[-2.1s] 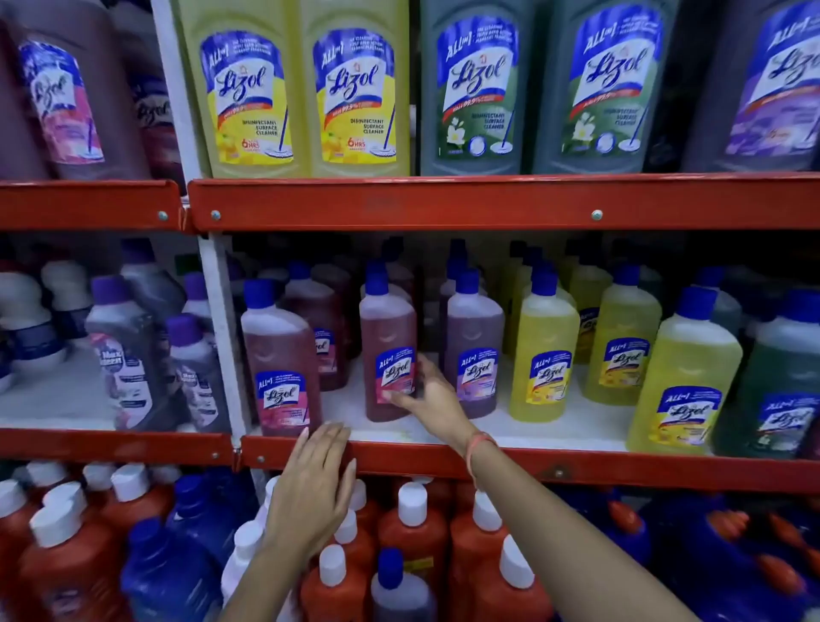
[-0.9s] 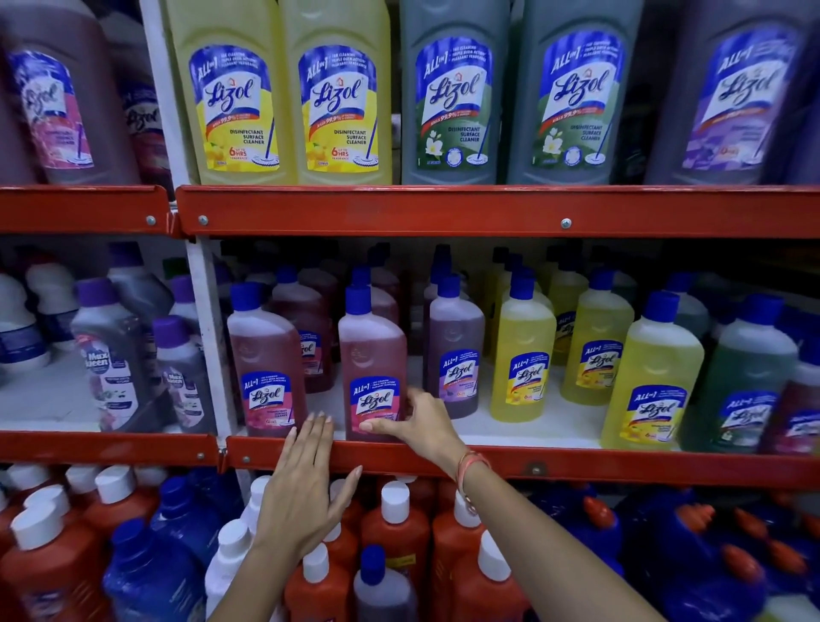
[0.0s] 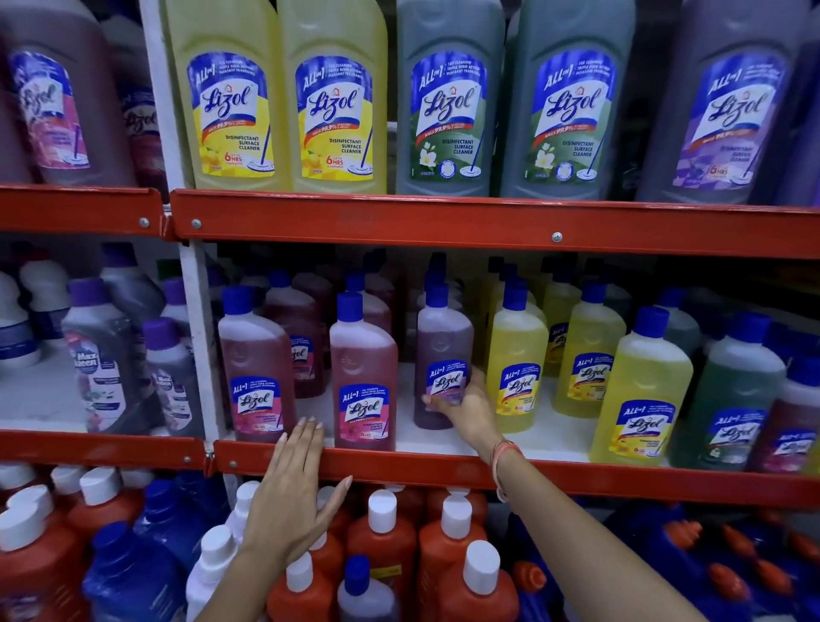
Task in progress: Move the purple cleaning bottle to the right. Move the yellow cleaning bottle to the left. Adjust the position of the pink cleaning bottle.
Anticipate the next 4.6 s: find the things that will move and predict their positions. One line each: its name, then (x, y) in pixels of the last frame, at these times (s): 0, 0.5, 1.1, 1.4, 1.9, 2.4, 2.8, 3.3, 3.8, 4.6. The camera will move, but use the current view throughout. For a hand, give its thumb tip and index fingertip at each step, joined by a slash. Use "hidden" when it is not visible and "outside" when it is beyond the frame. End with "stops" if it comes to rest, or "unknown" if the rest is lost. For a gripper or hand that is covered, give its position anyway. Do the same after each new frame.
purple Lizol bottle with blue cap: (443, 360) (445, 374) (451, 381) stops
yellow Lizol bottle with blue cap: (515, 360) (515, 360) (515, 360) (515, 360) (514, 365) (518, 370) (526, 384) (533, 386) stops
left hand: (349, 477)/(322, 427) (349, 482)/(321, 425) (352, 486)/(322, 428) (353, 486)/(322, 429) (356, 489)/(322, 429) (356, 484)/(320, 433) (354, 488)/(320, 434) (354, 479)/(316, 432) (301, 401)/(321, 400) (294, 383)/(345, 386)
right hand: (423, 401)/(461, 375) (424, 418)/(459, 391) (434, 434)/(460, 403) (469, 428)/(490, 405) (500, 405)/(530, 372) (500, 414)/(523, 387) (510, 433)/(528, 411) (517, 433)/(559, 405) (404, 396)/(407, 384) (383, 374)/(370, 386)

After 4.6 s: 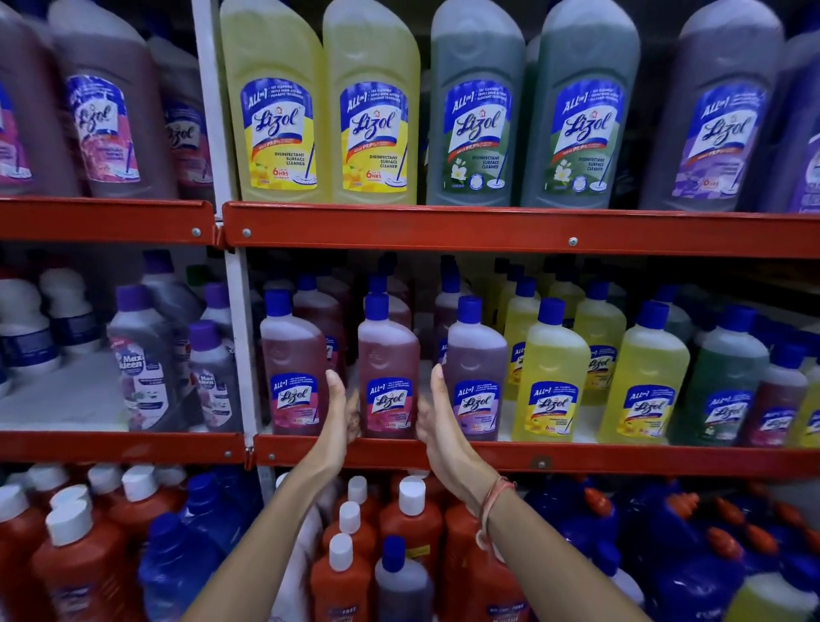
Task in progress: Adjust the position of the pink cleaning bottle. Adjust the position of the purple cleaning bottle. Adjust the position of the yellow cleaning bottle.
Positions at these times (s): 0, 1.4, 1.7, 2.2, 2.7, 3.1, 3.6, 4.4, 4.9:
left hand: (339, 377)/(382, 379) (334, 371)/(365, 380) (343, 385)/(368, 398) (450, 384)/(464, 377) (447, 381)/(444, 373) (436, 387)/(439, 378) (442, 384)/(440, 378) (514, 376)/(502, 379) (522, 376)/(519, 372)
right hand: (424, 366)/(398, 380) (425, 365)/(402, 383) (478, 370)/(433, 395) (490, 379)/(479, 387) (490, 377)/(474, 384) (491, 379)/(477, 384) (492, 380)/(479, 382) (608, 378)/(588, 373) (581, 374)/(555, 384)

